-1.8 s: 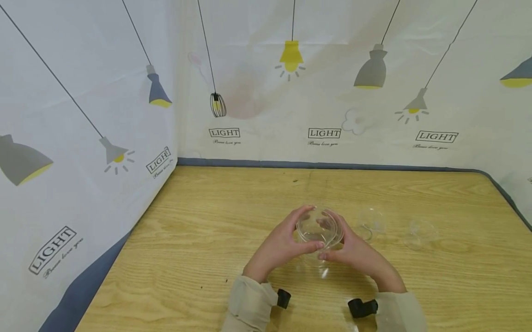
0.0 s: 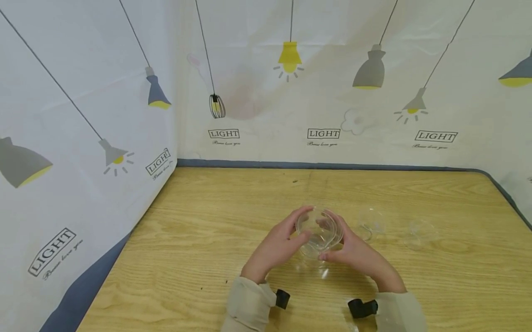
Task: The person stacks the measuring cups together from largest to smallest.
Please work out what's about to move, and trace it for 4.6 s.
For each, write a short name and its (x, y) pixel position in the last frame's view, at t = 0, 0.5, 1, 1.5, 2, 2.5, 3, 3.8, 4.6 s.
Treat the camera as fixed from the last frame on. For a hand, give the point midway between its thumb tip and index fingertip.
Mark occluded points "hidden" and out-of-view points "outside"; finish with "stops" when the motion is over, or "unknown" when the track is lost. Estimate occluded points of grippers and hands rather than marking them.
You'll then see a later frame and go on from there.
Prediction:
left hand: (311, 215) (313, 225) stops

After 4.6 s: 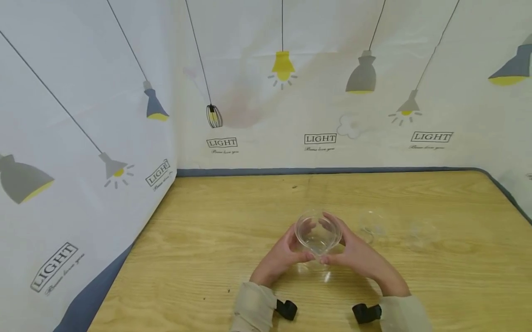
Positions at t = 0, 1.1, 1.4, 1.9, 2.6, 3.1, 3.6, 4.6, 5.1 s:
right hand: (321, 230) (366, 204) (365, 206) (362, 208) unknown

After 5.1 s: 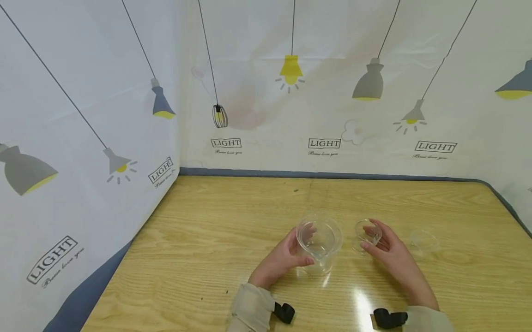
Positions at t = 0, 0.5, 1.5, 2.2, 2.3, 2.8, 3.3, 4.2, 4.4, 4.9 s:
smaller clear measuring cup: (367, 235) (366, 235) (364, 233) (363, 232) (363, 232) (361, 232) (364, 230) (358, 228) (354, 228) (352, 227)
right hand: (362, 226) (361, 225) (360, 222) (359, 222) (359, 223) (358, 223) (361, 218) (353, 219) (349, 220) (348, 219)

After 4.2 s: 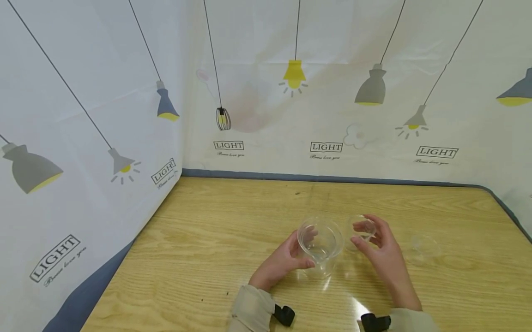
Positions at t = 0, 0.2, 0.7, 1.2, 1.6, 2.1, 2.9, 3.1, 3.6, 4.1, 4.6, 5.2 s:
smaller clear measuring cup: (360, 231) (355, 232) (354, 231) (356, 229) (358, 228) (360, 226) (358, 226) (359, 225) (361, 225) (355, 227) (353, 227) (348, 227)

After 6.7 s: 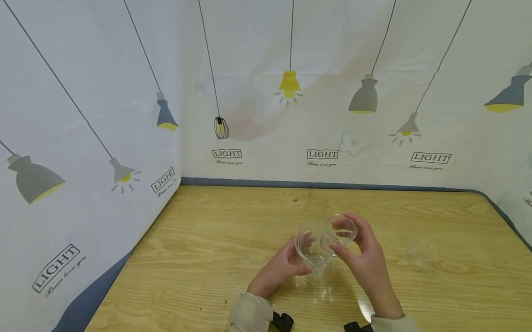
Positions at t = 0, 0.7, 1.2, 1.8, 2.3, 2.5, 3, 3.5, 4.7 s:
smaller clear measuring cup: (336, 234) (332, 236) (328, 237) (325, 239) (325, 240) (326, 239) (323, 239) stops

